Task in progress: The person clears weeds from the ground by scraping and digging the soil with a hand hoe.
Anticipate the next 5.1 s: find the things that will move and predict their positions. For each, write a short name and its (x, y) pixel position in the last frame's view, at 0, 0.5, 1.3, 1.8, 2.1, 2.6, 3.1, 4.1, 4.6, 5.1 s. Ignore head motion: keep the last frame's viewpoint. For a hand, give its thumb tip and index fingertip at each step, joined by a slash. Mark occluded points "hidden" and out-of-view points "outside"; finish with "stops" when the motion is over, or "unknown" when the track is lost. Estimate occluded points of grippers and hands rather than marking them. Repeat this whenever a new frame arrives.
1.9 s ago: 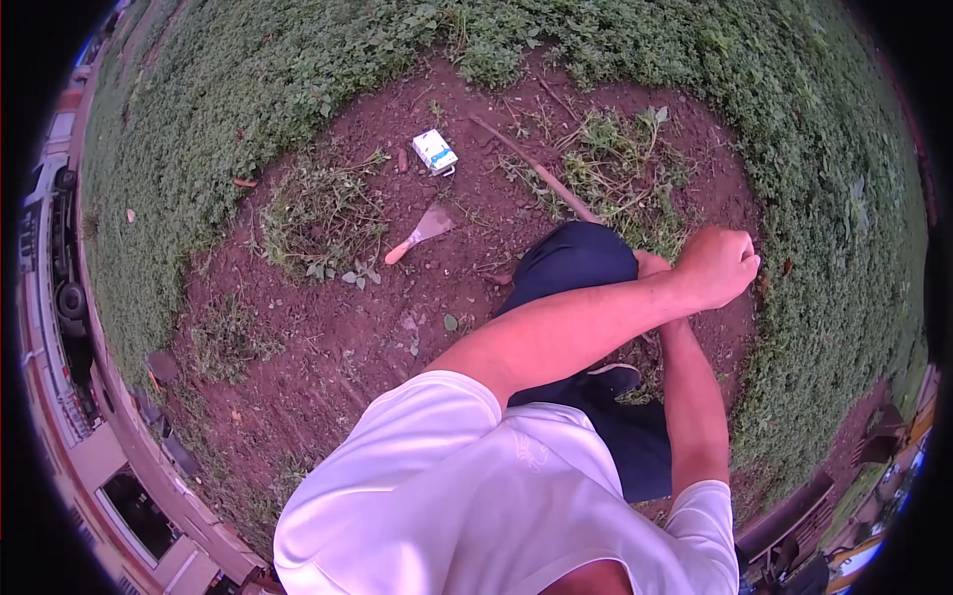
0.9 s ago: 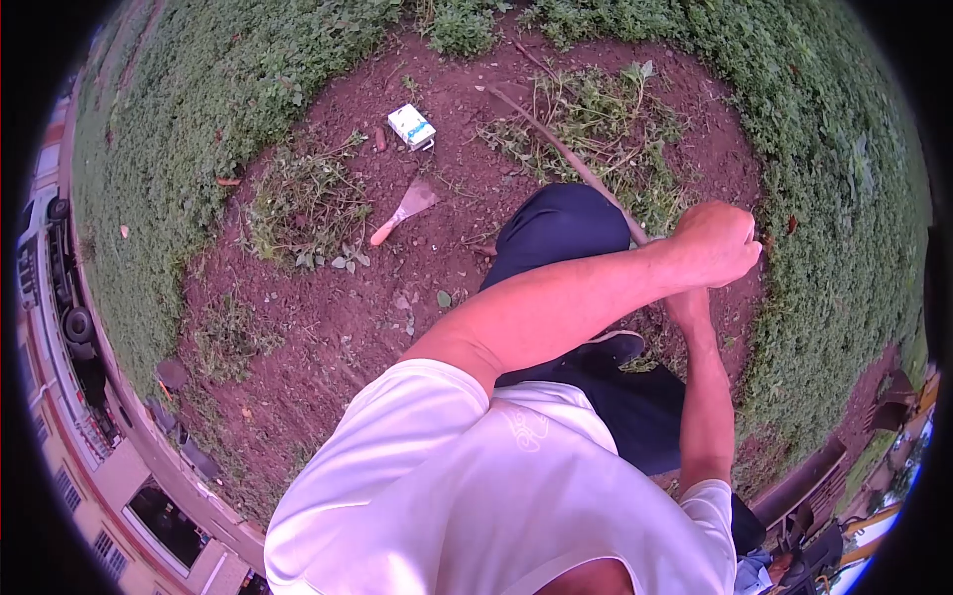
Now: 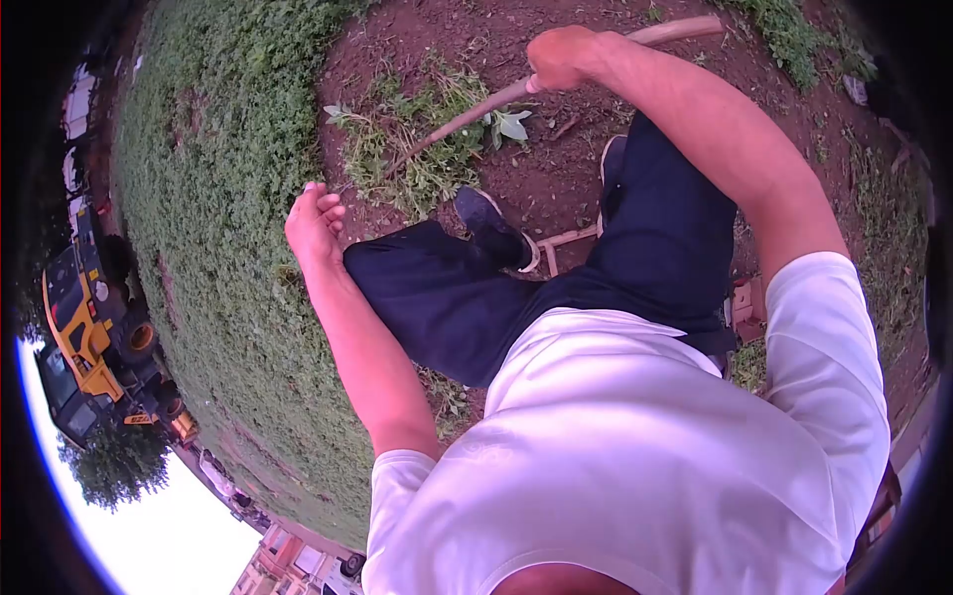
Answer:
wooden-handled hoe: (521, 88) (527, 94) (504, 103) (461, 100) (526, 80) (514, 91) (360, 125) (441, 109) (390, 164) (441, 106)
pile of uprooted weeds: (414, 137) (414, 137) (414, 137) (414, 137) (429, 131) (421, 137) (364, 177) (373, 161) (360, 169) (376, 161)
left hand: (309, 184)/(321, 188) (342, 159)/(347, 168) (300, 177)/(314, 178) (276, 211)/(289, 206) (269, 227)/(282, 220) (284, 201)/(294, 195) (332, 89)/(349, 97) (348, 77)/(364, 84) (349, 84)/(362, 96) (343, 93)/(353, 95)
right hand: (533, 88)/(555, 76) (561, 91)/(551, 79) (538, 113)/(543, 89) (471, 98)/(506, 77) (567, 72)/(616, 66) (557, 87)/(598, 75) (380, 117)/(420, 94) (499, 92)/(482, 69) (408, 158)/(441, 140) (459, 94)/(491, 69)

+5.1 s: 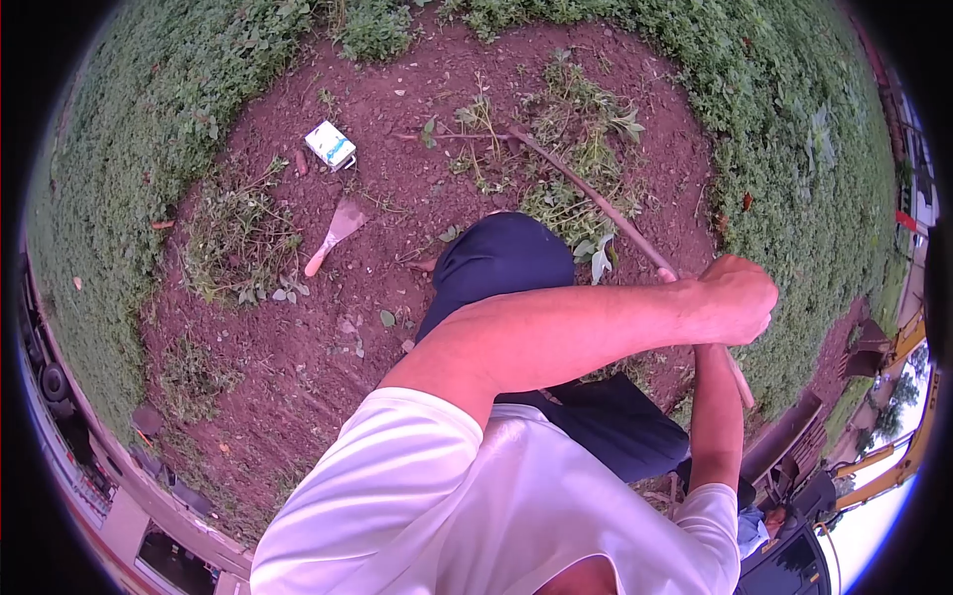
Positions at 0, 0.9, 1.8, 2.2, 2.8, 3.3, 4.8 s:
wooden-handled hoe: (643, 245) (691, 301) (680, 251) (548, 158) (532, 181) (515, 204) (668, 262)
pile of uprooted weeds: (573, 164) (624, 247) (616, 224) (613, 184) (613, 184) (613, 184) (631, 220)
left hand: (750, 318)/(741, 315) (717, 372)/(707, 359) (734, 348)/(728, 341) (753, 346)/(739, 339) (734, 346)/(725, 338) (729, 349)/(728, 343) (742, 365)/(730, 354)
right hand: (666, 279)/(682, 299) (699, 365)/(696, 381) (691, 288)/(693, 309) (581, 210)/(594, 226) (566, 230)/(580, 248) (554, 246)/(571, 259) (686, 323)/(691, 333)

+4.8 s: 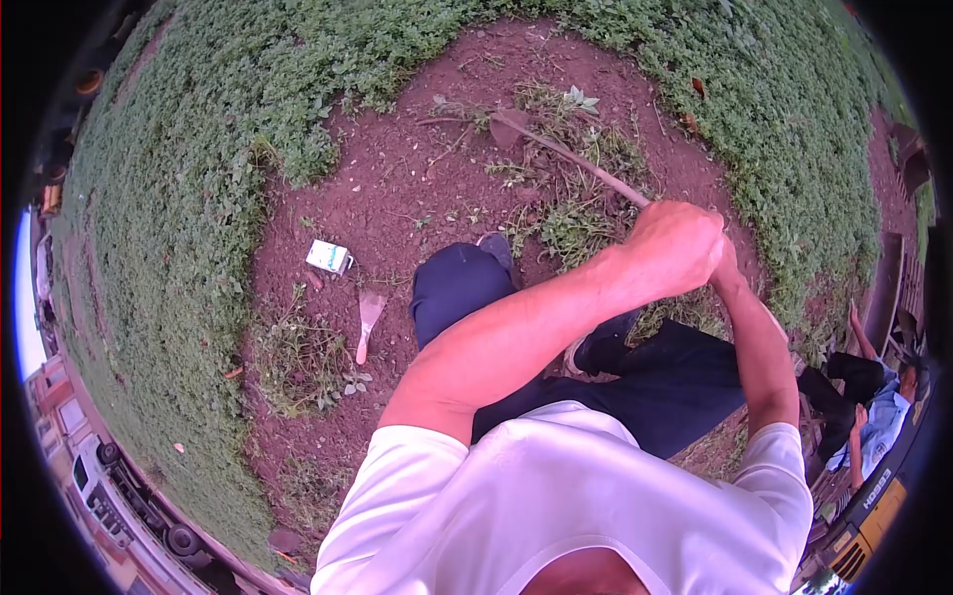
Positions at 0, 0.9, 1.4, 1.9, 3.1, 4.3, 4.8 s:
wooden-handled hoe: (628, 193) (617, 150) (688, 222) (672, 216) (671, 193) (683, 260) (696, 280)
pile of uprooted weeds: (578, 178) (570, 144) (583, 199) (583, 199) (583, 199) (627, 229) (641, 244)
left hand: (714, 247)/(698, 243) (756, 192)/(753, 188) unknown
right hand: (679, 239)/(696, 246) (684, 213)/(698, 231) (708, 244)/(720, 260) (692, 230)/(708, 247) (689, 214)/(699, 236) (699, 312)/(696, 312) (716, 364)/(714, 378)

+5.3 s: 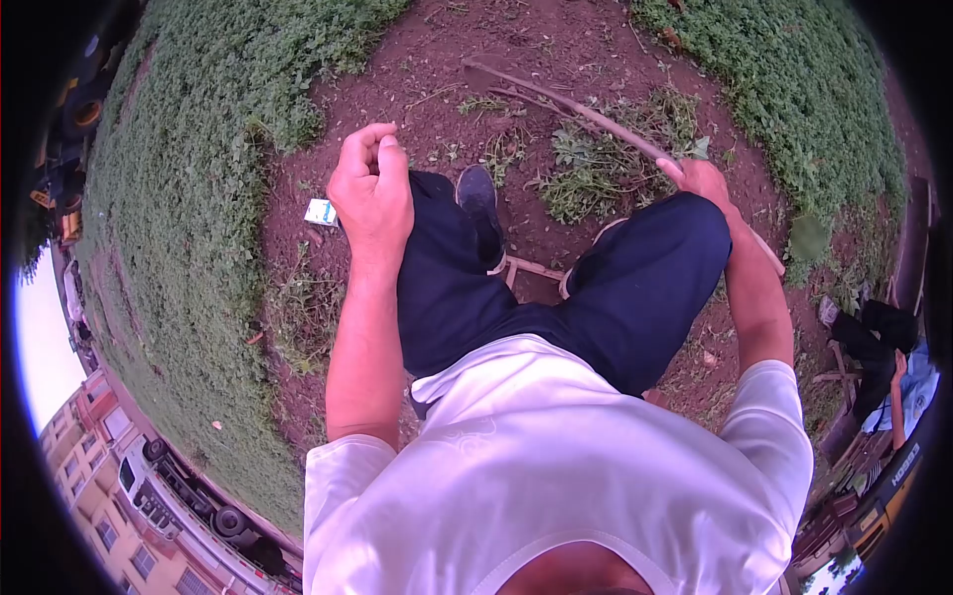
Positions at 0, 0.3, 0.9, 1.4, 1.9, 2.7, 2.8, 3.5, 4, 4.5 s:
wooden-handled hoe: (643, 146) (644, 169) (744, 292) (718, 211) (708, 270) (671, 421) (673, 429) (659, 218) (746, 336) (688, 426)
pile of uprooted weeds: (614, 156) (613, 153) (656, 171) (680, 183) (708, 209) (696, 313) (706, 325) (629, 205) (716, 326) (709, 327)
left hand: (388, 142)/(391, 131) (378, 143)/(380, 135) (426, 118)/(429, 109) (439, 117)/(443, 110) (442, 120)/(445, 114) (458, 117)/(460, 109) (457, 119)/(457, 111) (441, 134)/(444, 125) (491, 113)/(495, 105) (519, 111)/(521, 107)
right hand: (663, 159)/(683, 180) (663, 184)/(689, 192) (753, 320)/(762, 341) (725, 264)/(716, 286) (710, 297)/(703, 317) (655, 444)/(638, 457) (654, 451)/(634, 463) (722, 279)/(735, 286) (754, 369)/(758, 388) (672, 451)/(654, 466)

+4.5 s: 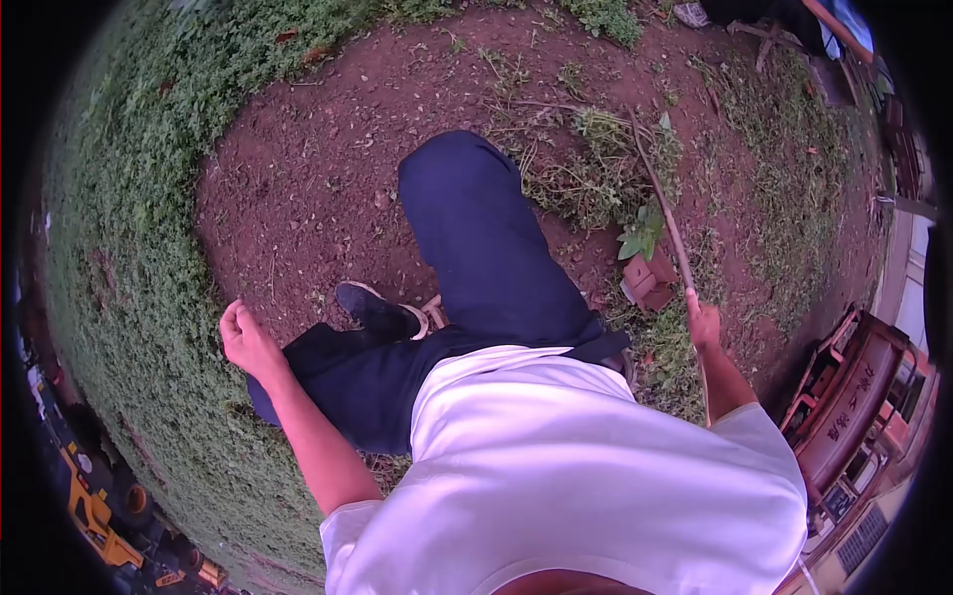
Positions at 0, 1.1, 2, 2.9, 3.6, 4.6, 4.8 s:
wooden-handled hoe: (681, 256) (620, 237) (669, 329) (633, 190) (666, 304) (632, 136) (566, 71)
pile of uprooted weeds: (593, 171) (610, 170) (647, 216) (627, 190) (629, 223) (662, 218) (662, 218)
left hand: (240, 307)/(241, 301) (271, 286)/(272, 279) (298, 235)/(299, 227) (269, 265)/(272, 260) (297, 218)/(300, 213) (209, 209)/(216, 231) (212, 207)/(218, 227)
right hand: (690, 293)/(693, 318) (643, 273)/(653, 288) (684, 361)/(688, 375) (638, 221)/(632, 247) (668, 342)/(665, 366) (644, 182)/(646, 204) (582, 113)/(600, 121)

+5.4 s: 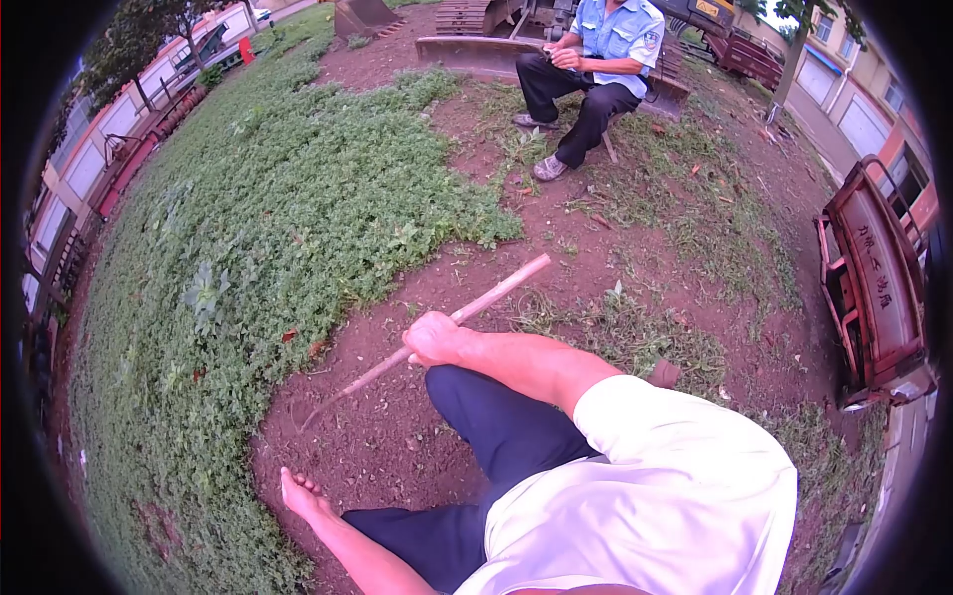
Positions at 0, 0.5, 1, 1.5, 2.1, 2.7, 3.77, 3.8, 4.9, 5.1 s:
wooden-handled hoe: (399, 357) (388, 362) (386, 374) (376, 380) (308, 546) (311, 569) (312, 534) (312, 533) (303, 553) (298, 566)
left hand: (280, 468)/(292, 479) (283, 482)/(293, 486) (294, 518)/(304, 517) (345, 502)/(358, 506) (311, 530)/(319, 521) (280, 580)/(284, 577) (261, 530)/(273, 531) (261, 530)/(273, 531) (268, 559)/(274, 558) (269, 573)/(275, 571)
right hand: (416, 363)/(421, 347) (407, 365)/(415, 351) (406, 371)/(416, 350) (395, 379)/(401, 354) (347, 529)/(344, 509) (386, 527)/(377, 506) (424, 524)/(430, 517) (425, 524)/(430, 517) (385, 513)/(380, 503) (367, 524)/(365, 516)

